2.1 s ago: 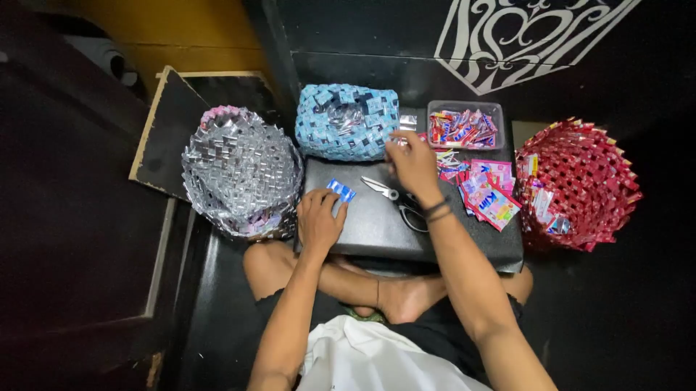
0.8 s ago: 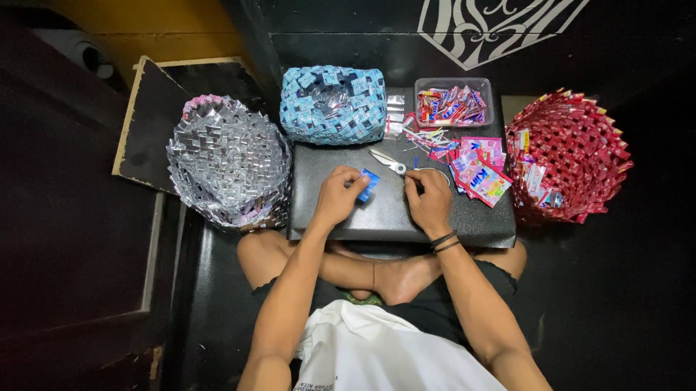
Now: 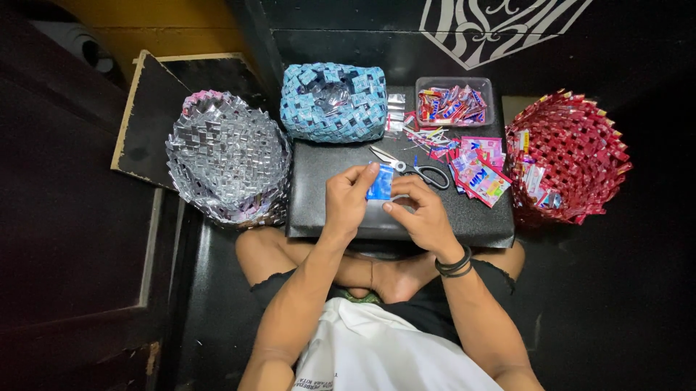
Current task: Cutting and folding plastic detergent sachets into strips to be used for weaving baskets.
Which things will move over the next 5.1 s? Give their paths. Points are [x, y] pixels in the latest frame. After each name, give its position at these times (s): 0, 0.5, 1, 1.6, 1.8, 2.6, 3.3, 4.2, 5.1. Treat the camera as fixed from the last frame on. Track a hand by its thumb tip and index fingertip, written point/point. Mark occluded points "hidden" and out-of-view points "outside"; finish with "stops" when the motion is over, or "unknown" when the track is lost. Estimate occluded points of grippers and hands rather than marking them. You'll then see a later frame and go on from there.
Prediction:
blue and silver sachet piece: [381, 182] [399, 183] [398, 187] [397, 195] [407, 201] [415, 199] [417, 214] [401, 197] [403, 183]
left hand: [376, 166]/[381, 177] [382, 179]/[377, 151] [388, 182]/[388, 177] [385, 181]/[390, 170] [392, 190]/[402, 181] [400, 201]/[401, 200] [411, 226]/[412, 207] [394, 196]/[390, 201] [388, 185]/[388, 193]
right hand: [382, 204]/[384, 195] [403, 198]/[401, 200] [394, 206]/[397, 201] [402, 209]/[407, 207] [407, 212]/[413, 208] [426, 197]/[427, 197] [421, 199]/[432, 198] [415, 200]/[419, 204] [414, 189]/[413, 193]

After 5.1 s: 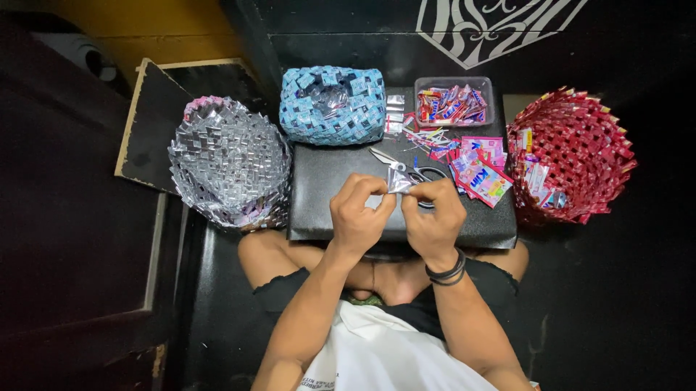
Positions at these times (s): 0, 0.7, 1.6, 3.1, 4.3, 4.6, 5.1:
blue and silver sachet piece: [400, 182] [391, 201] [400, 193] [409, 180] [388, 183] [397, 179] [391, 178]
left hand: [385, 185]/[386, 193] [394, 187]/[382, 201] [387, 188]/[386, 186] [403, 194]/[406, 178] [379, 175]/[392, 176] [406, 204]/[397, 173] [385, 188]/[382, 188]
right hand: [412, 188]/[410, 193] [396, 200]/[402, 206] [408, 190]/[410, 198] [415, 188]/[413, 199] [390, 201]/[393, 198] [405, 194]/[400, 202] [398, 194]/[400, 189]

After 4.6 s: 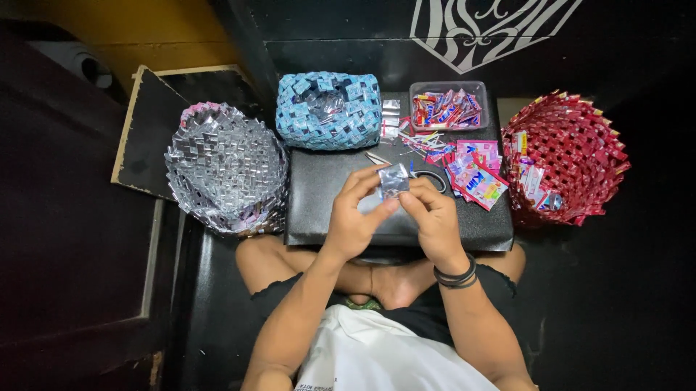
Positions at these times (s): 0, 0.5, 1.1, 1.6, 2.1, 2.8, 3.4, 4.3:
blue and silver sachet piece: [394, 180] [387, 180] [396, 196] [382, 193] stops
left hand: [403, 206]/[394, 175] [382, 190]/[379, 190] [400, 210]/[391, 213] [385, 202]/[381, 203] [386, 202]/[382, 203] [383, 200]/[378, 207] [386, 203]/[379, 210] [389, 207]/[381, 199]
right hand: [402, 196]/[396, 204] [395, 196]/[397, 191] [409, 192]/[402, 199] [399, 209]/[397, 198] [391, 205]/[398, 203] [390, 203]/[396, 205] [390, 202]/[396, 203] [395, 198]/[397, 199]

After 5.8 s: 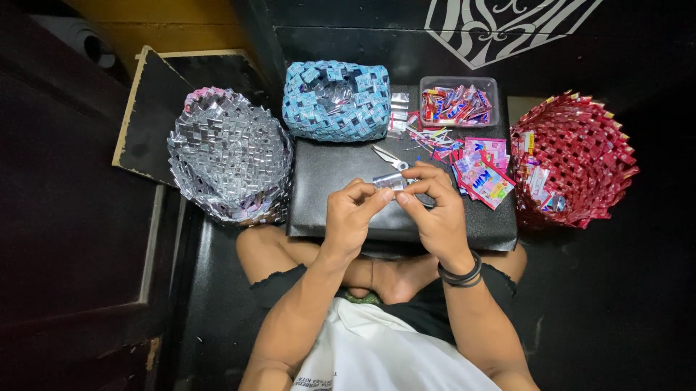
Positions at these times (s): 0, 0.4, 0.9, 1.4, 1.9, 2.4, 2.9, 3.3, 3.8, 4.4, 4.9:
blue and silver sachet piece: [389, 182] [388, 183] [393, 188] [399, 189] [399, 186] [399, 187] [408, 201] [407, 191] [405, 193] stops
left hand: [392, 192]/[386, 202] [394, 192]/[386, 201] [398, 200]/[391, 199] [398, 198]/[396, 199] [396, 196]/[393, 197] [397, 199]/[394, 198] [408, 230]/[409, 204] [405, 205]/[401, 199] [401, 204]/[396, 204] [404, 206]/[400, 201] [403, 205]/[391, 214]
right hand: [396, 194]/[400, 196] [396, 196]/[400, 195] [400, 196]/[405, 196] [406, 193]/[411, 198] [400, 196]/[407, 194] [409, 190]/[408, 190] [419, 213]/[426, 209] [418, 196]/[420, 198] [407, 202]/[413, 201] [409, 204]/[413, 207] [410, 202]/[408, 212]

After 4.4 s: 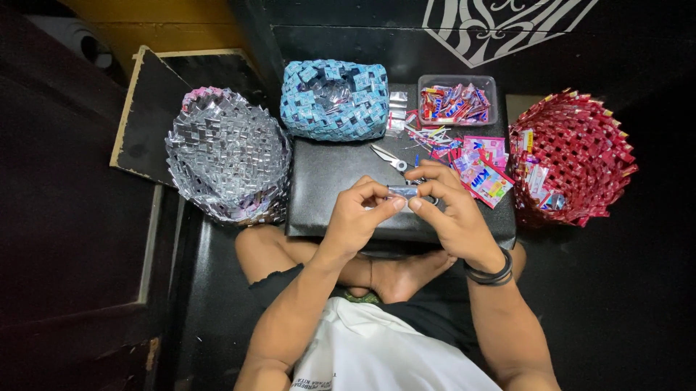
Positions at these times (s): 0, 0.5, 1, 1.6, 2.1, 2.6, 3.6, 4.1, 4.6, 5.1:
left hand: [403, 204]/[399, 199] [401, 204]/[390, 213] [403, 209]/[387, 217] [408, 211]/[401, 209] [406, 209]/[403, 207] [401, 200]/[393, 196] [399, 213]/[393, 198] [394, 196]/[389, 201] [401, 204]/[395, 204] [396, 208]/[388, 211]
right hand: [408, 202]/[412, 206] [409, 200]/[407, 211] [407, 205]/[410, 211] [406, 208]/[412, 208] [405, 210]/[414, 204] [402, 203]/[409, 198] [406, 203]/[412, 202] [401, 206]/[408, 200] [405, 206]/[409, 204] [403, 209]/[411, 187]

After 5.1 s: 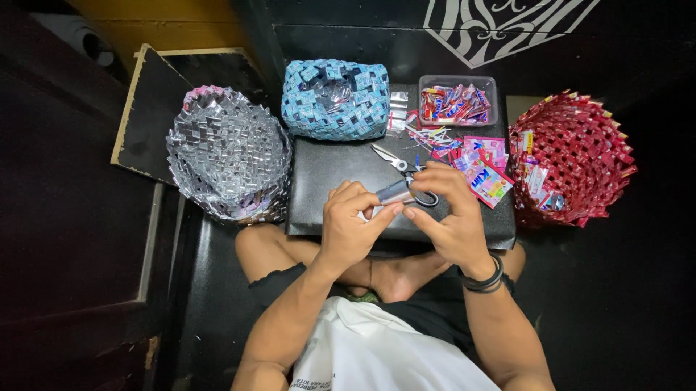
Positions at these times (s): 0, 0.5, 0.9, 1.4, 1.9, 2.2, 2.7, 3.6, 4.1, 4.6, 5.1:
left hand: [397, 206]/[389, 209] [398, 210]/[389, 212] [394, 205]/[382, 212] [395, 209]/[388, 210] [402, 211]/[390, 217] [404, 211]/[390, 217] [399, 205]/[385, 215] [399, 206]/[395, 202] [401, 210]/[402, 205] stops
right hand: [404, 208]/[412, 185] [403, 209]/[410, 207] [397, 210]/[406, 208] [404, 214]/[408, 215] [408, 210]/[412, 214] [408, 212]/[412, 212] [409, 203]/[408, 201] [410, 203]/[414, 198] [410, 206]/[415, 207] stops

